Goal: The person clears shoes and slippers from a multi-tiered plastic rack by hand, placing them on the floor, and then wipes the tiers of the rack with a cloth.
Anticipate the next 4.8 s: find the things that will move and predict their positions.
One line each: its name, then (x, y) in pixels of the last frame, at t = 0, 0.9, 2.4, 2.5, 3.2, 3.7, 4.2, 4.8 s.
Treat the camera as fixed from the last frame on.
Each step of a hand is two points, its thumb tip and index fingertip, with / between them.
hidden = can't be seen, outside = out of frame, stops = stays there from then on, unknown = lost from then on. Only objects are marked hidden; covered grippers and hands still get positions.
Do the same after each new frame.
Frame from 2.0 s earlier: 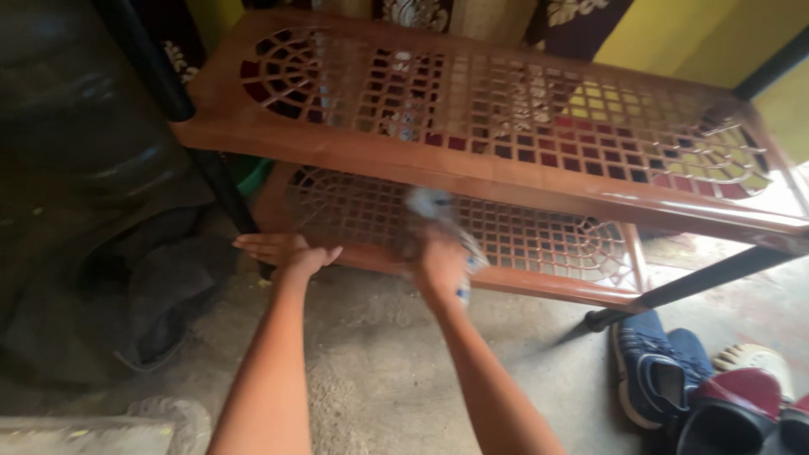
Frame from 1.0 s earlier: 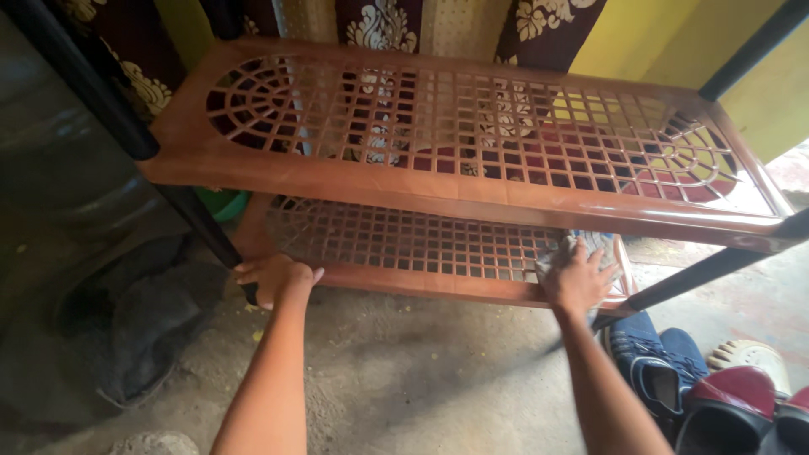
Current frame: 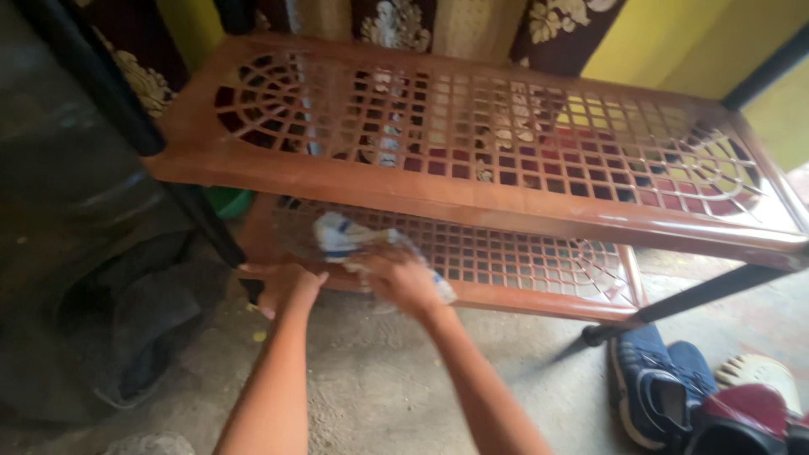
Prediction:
white checked cloth with blue stripes: (369, 249) (531, 261) (591, 264) (545, 256) (389, 239) (587, 266) (416, 238) (424, 231)
left hand: (327, 276)/(244, 265) (321, 271)/(250, 257) (316, 272)/(250, 252) (316, 272)/(250, 250) (322, 269)/(255, 249) (320, 272)/(256, 249) (335, 267)/(264, 252) (352, 281)/(286, 247)
right hand: (367, 275)/(354, 257) (505, 254)/(517, 233) (550, 229)/(555, 210) (509, 225)/(515, 211) (387, 253)/(382, 242) (573, 252)/(589, 226) (382, 228)/(382, 210) (390, 223)/(381, 198)

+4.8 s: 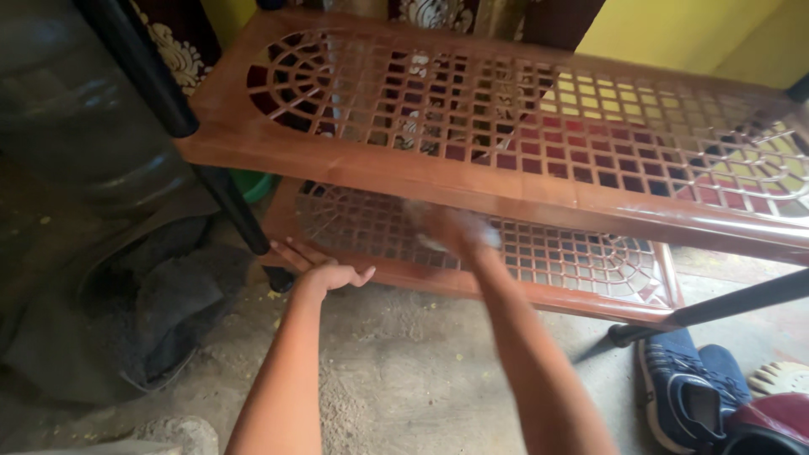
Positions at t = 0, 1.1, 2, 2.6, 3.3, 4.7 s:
white checked cloth with blue stripes: (451, 229) (357, 229) (649, 271) (367, 242) (568, 294) (524, 282)
left hand: (375, 276)/(309, 239) (369, 278)/(304, 241) (373, 271)/(295, 235) (361, 286)/(320, 247) (362, 281)/(304, 246) (358, 277)/(282, 242)
right hand: (417, 219)/(409, 194) (365, 268)/(365, 246) (618, 290)/(628, 287) (374, 277)/(377, 262) (595, 334)/(586, 313) (540, 319)/(532, 280)

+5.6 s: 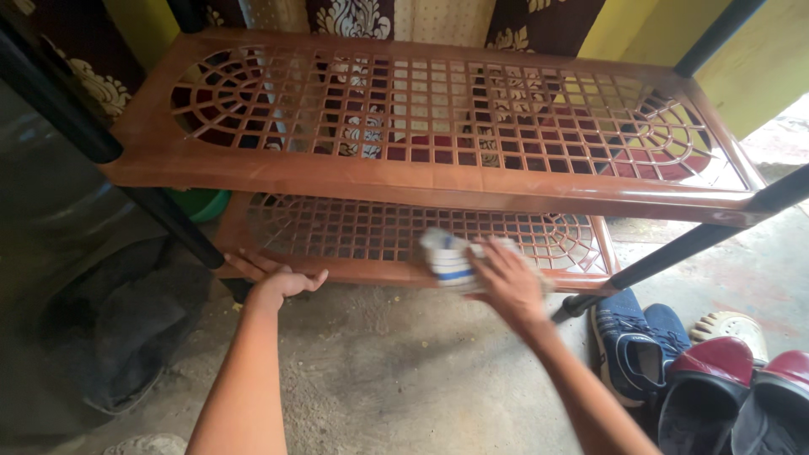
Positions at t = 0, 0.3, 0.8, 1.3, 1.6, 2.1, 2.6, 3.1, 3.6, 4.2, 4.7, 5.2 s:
white checked cloth with blue stripes: (465, 262) (358, 264) (377, 271) (536, 281) (534, 269) (375, 265) (429, 262) (558, 263) (436, 264) (425, 264) (558, 261) (485, 258)
left hand: (316, 255)/(281, 254) (322, 287)/(280, 266) (321, 286)/(260, 256) (323, 279)/(250, 251) (327, 278)/(263, 250) (324, 286)/(282, 266) (321, 280)/(270, 263) (317, 281)/(274, 267) (322, 282)/(275, 267) (317, 280)/(277, 270) (325, 282)/(278, 267) (325, 278)/(259, 250)
right hand: (466, 301)/(469, 247) (349, 296)/(341, 241) (404, 298)/(380, 259) (556, 308)/(548, 254) (541, 296)/(540, 252) (389, 286)/(349, 264) (428, 295)/(420, 263) (541, 303)/(551, 259) (406, 297)/(415, 257) (420, 302)/(397, 263) (540, 290)/(545, 258) (458, 259)/(464, 244)

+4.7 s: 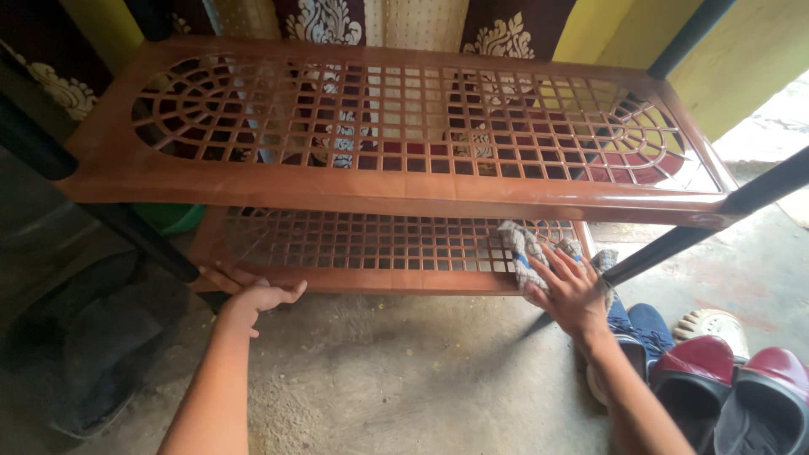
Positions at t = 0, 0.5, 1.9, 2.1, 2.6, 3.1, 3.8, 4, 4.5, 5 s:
white checked cloth with blue stripes: (544, 262) (472, 260) (533, 265) (524, 268) (402, 267) (348, 266) (535, 267) (533, 267) (446, 267) (349, 263)
left hand: (311, 288)/(263, 275) (311, 284)/(244, 258) (311, 290)/(267, 278) (311, 293)/(259, 278) (308, 292)/(256, 279) (305, 294)/(264, 277) (309, 292)/(263, 279) (312, 291)/(245, 270) (306, 293)/(253, 272) (306, 288)/(246, 269)
right hand: (526, 290)/(531, 259) (445, 262)/(451, 246) (530, 306)/(520, 262) (515, 309)/(503, 264) (377, 301)/(371, 260) (338, 305)/(314, 269) (528, 307)/(517, 260) (528, 309)/(515, 262) (431, 304)/(419, 261) (329, 300)/(314, 261)

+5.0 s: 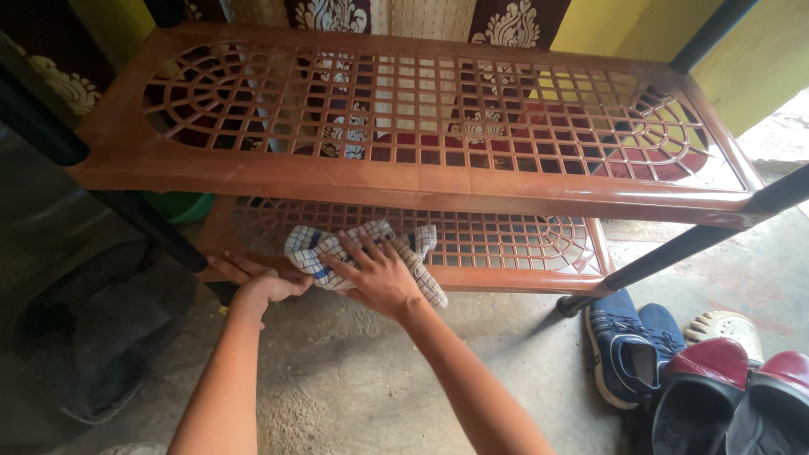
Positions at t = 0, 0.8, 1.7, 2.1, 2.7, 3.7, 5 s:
white checked cloth with blue stripes: (358, 258) (534, 266) (447, 268) (373, 265) (395, 268) (388, 263) (314, 259)
left hand: (314, 282)/(255, 262) (317, 288)/(268, 270) (312, 287)/(245, 265) (309, 287)/(250, 268) (310, 285)/(247, 263) (432, 301)/(452, 257) (349, 303)/(366, 249)
right hand: (338, 294)/(323, 254) (535, 303)/(526, 260) (439, 301)/(429, 260) (355, 294)/(353, 252) (453, 288)/(446, 245) (478, 249)/(489, 218) (480, 256)/(483, 220)

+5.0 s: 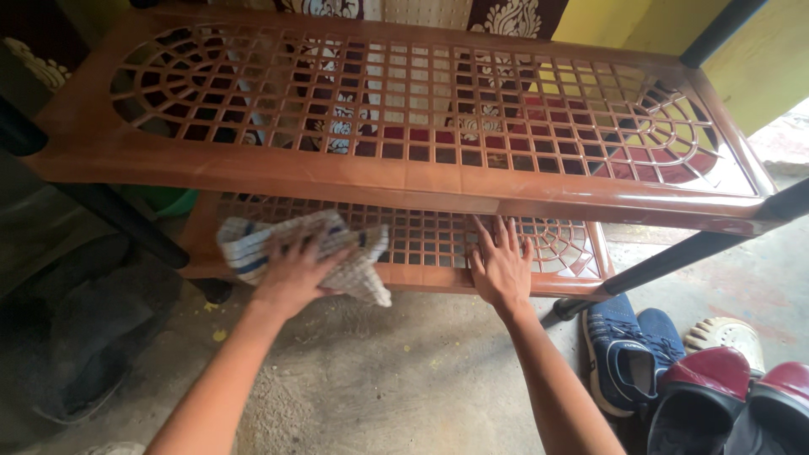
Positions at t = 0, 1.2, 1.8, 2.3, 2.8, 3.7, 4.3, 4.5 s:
white checked cloth with blue stripes: (301, 253) (262, 257) (283, 253) (402, 261) (403, 260) (243, 252) (280, 254) (320, 255)
left hand: (336, 298)/(354, 243) (283, 292)/(300, 246) (319, 295)/(320, 245) (452, 269)/(461, 237) (461, 303)/(469, 252) (277, 282)/(275, 236) (335, 293)/(336, 244) (372, 293)/(377, 243)

